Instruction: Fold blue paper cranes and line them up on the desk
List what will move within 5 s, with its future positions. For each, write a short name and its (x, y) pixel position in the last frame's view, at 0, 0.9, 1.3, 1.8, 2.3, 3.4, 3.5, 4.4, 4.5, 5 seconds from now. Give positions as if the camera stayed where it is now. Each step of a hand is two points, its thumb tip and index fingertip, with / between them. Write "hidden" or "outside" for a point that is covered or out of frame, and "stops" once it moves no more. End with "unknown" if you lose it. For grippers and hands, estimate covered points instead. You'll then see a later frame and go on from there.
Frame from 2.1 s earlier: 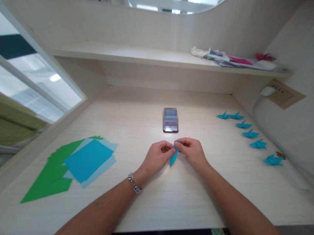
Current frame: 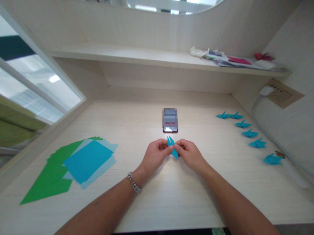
left hand: (175, 147)/(174, 147) (176, 151)/(174, 148) (173, 145)/(170, 142) (174, 149)/(171, 145) (173, 149)/(172, 146) (173, 150)/(173, 147) (173, 150)/(173, 147) (172, 149)/(167, 144) stops
right hand: (173, 146)/(175, 151) (176, 142)/(177, 139) (173, 145)/(175, 141) (173, 148)/(174, 144) (175, 150)/(175, 146) (173, 149)/(173, 147) (173, 149)/(173, 147) (174, 146)/(175, 142) (174, 146)/(172, 145) (172, 148)/(173, 149)

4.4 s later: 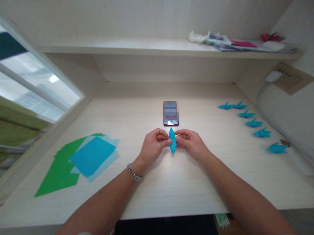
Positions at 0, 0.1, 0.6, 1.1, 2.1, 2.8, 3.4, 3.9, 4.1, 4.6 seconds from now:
left hand: (173, 141)/(168, 137) (173, 141)/(167, 137) (173, 142)/(167, 136) (171, 136)/(165, 133) (174, 140)/(173, 138) (174, 142)/(173, 140) (174, 143)/(173, 141) (175, 141)/(174, 138) stops
right hand: (175, 139)/(176, 135) (175, 138)/(173, 137) (173, 140)/(175, 141) (176, 137)/(173, 135) (174, 140)/(173, 137) (175, 141)/(174, 138) stops

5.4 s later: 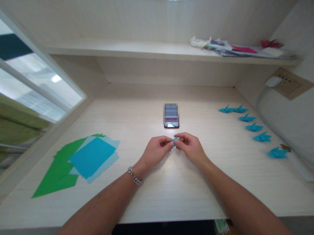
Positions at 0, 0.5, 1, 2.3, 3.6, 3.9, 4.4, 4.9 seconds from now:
left hand: (176, 143)/(176, 146) (177, 145)/(178, 145) (175, 143)/(174, 149) (172, 138)/(170, 140) (174, 140)/(173, 139) stops

